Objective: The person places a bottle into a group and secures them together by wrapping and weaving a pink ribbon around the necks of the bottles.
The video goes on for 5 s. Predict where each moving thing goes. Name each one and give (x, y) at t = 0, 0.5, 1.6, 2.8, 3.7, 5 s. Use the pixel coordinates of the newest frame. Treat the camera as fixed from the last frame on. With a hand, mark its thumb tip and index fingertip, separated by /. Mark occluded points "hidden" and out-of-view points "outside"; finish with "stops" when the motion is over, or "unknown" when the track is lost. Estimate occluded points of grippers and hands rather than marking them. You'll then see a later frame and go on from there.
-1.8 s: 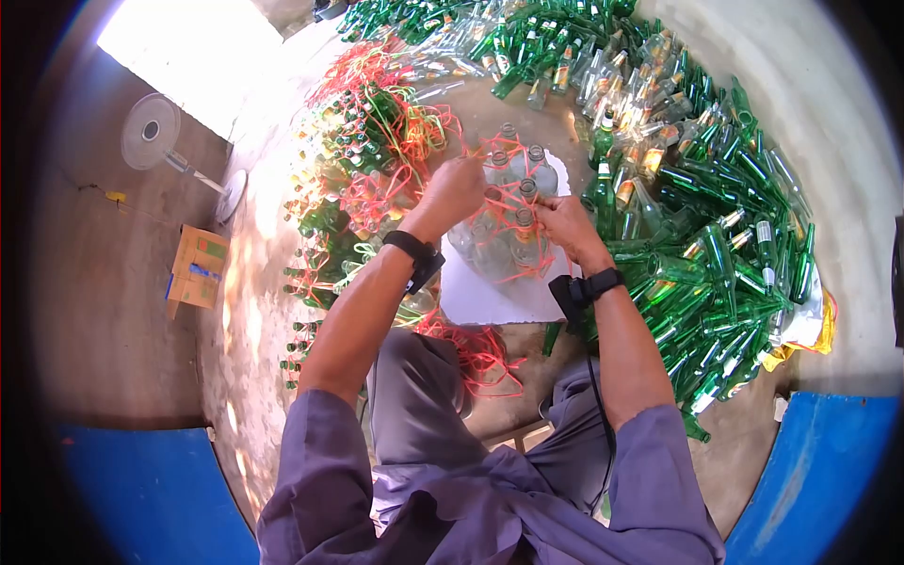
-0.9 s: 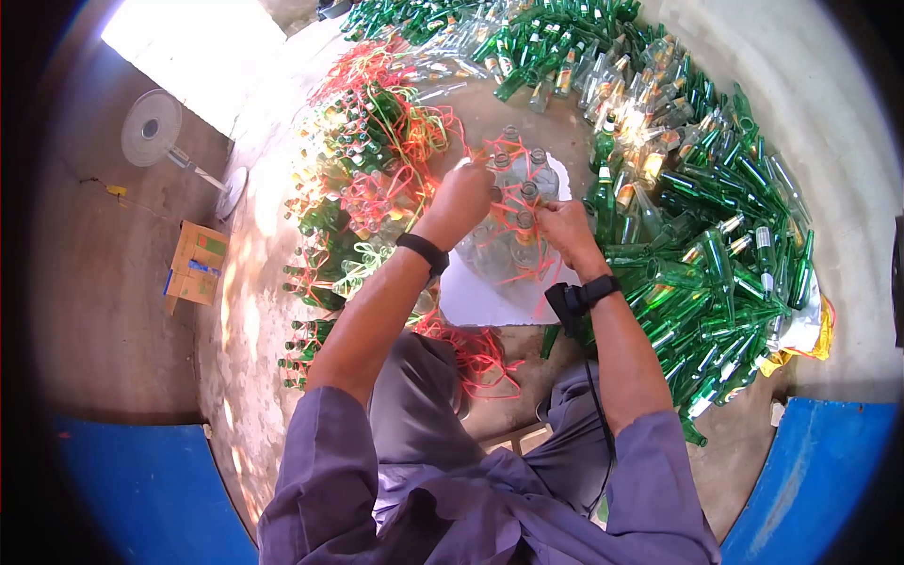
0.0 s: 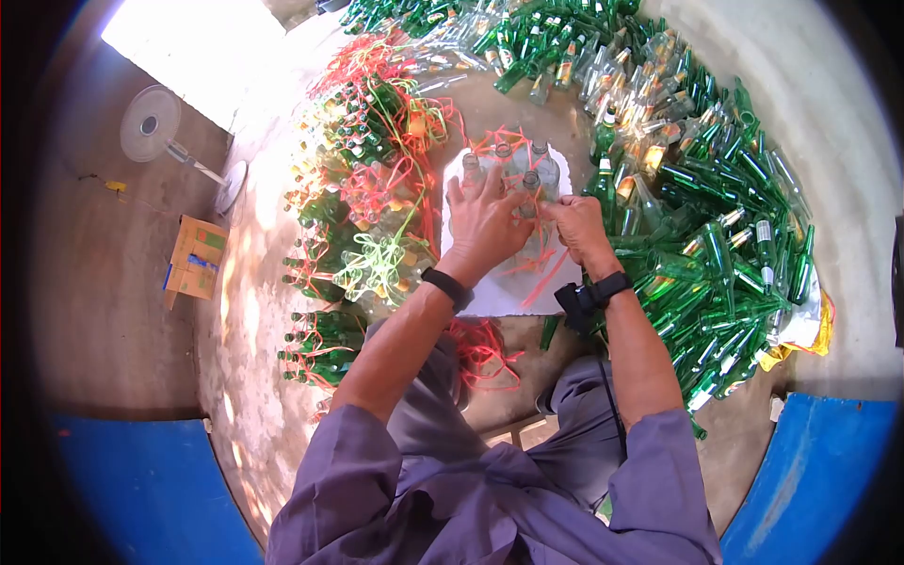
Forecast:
bundle of clear glass bottles: (510, 202) (507, 201) (498, 205) (498, 203) (492, 203) (477, 197)
pink ribbon: (540, 209) (545, 211) (501, 228) (495, 224) (494, 222) (495, 214)
left hand: (529, 226)/(524, 195) (526, 224)/(522, 193) (451, 218)/(438, 195) (448, 209)/(434, 193) (483, 222)/(483, 205) (486, 218)/(486, 209)
right hand: (541, 202)/(548, 215) (547, 210)/(554, 229) (504, 231)/(512, 247) (500, 232)/(514, 248) (496, 230)/(500, 248) (500, 211)/(502, 227)

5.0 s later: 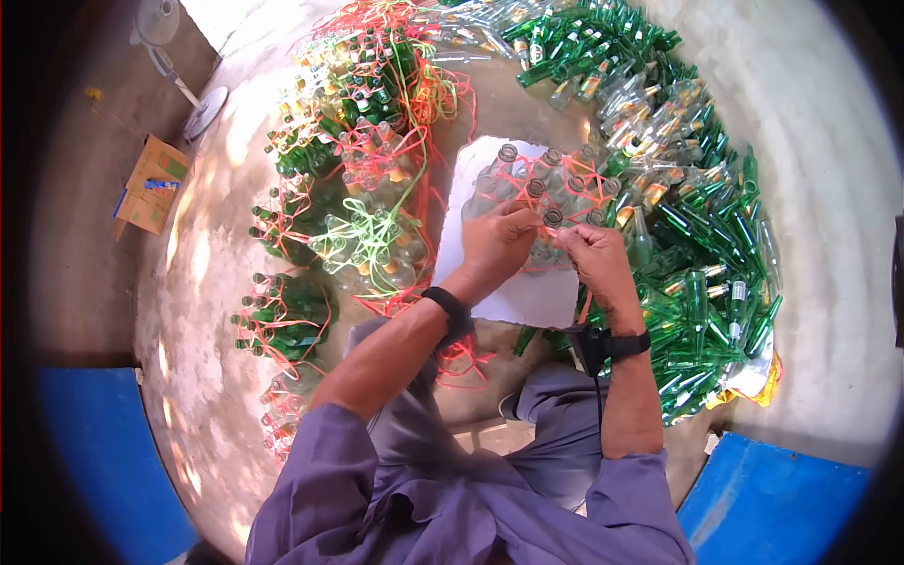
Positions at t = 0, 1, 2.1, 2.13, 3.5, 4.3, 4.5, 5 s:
bundle of clear glass bottles: (534, 206) (517, 206) (530, 210) (531, 211) (514, 209) (532, 206) stops
pink ribbon: (548, 230) (543, 193) (572, 209) (576, 209) (540, 206) (547, 217) (547, 215) (553, 212)
right hand: (561, 232)/(554, 246) (548, 193)/(555, 196) (578, 264)/(600, 247) (583, 264)/(607, 246) (541, 212)/(547, 207) (542, 229)/(571, 225) (534, 243)/(561, 237) (526, 250)/(542, 258)

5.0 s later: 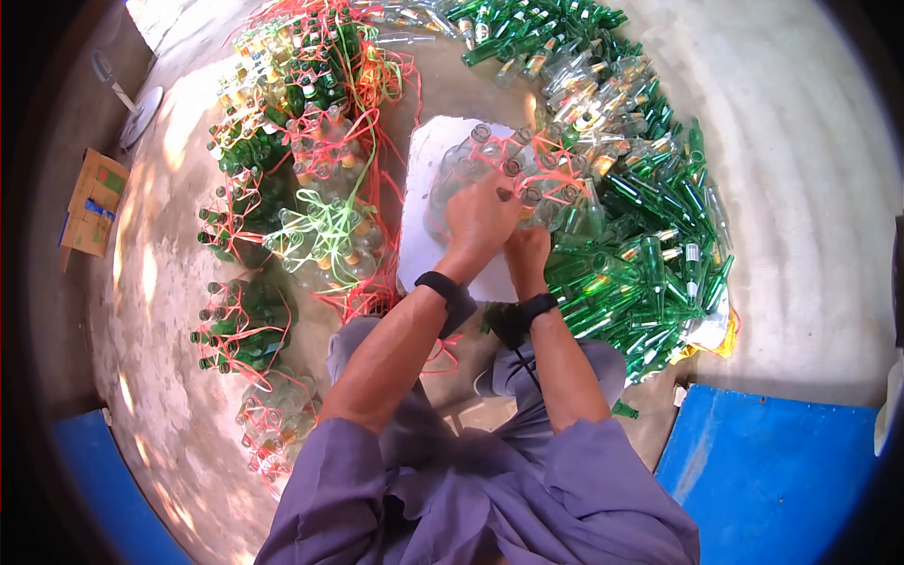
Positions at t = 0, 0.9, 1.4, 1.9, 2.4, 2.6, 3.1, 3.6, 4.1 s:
pink ribbon: (523, 189) (533, 194) (536, 188) (552, 182) (539, 177) (534, 176) (527, 179) (522, 184) (521, 183)
left hand: (511, 196)/(506, 189) (523, 202)/(517, 195) (530, 202)/(524, 194) (523, 197)/(513, 190) stops
right hand: (493, 228)/(508, 234) (499, 224)/(512, 239) (507, 217)/(521, 235) (564, 203)/(560, 196) (550, 180)/(549, 172) (545, 181)/(547, 180) (539, 179)/(542, 181) (526, 184)/(527, 180) (530, 181)/(535, 178)

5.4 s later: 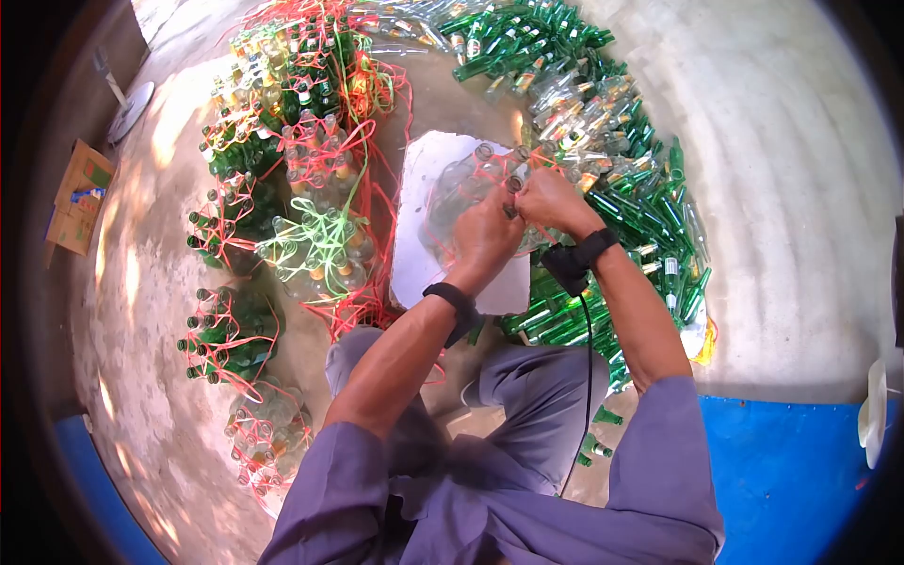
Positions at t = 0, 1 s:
right hand: (517, 203)/(525, 207) (519, 223)/(524, 230)

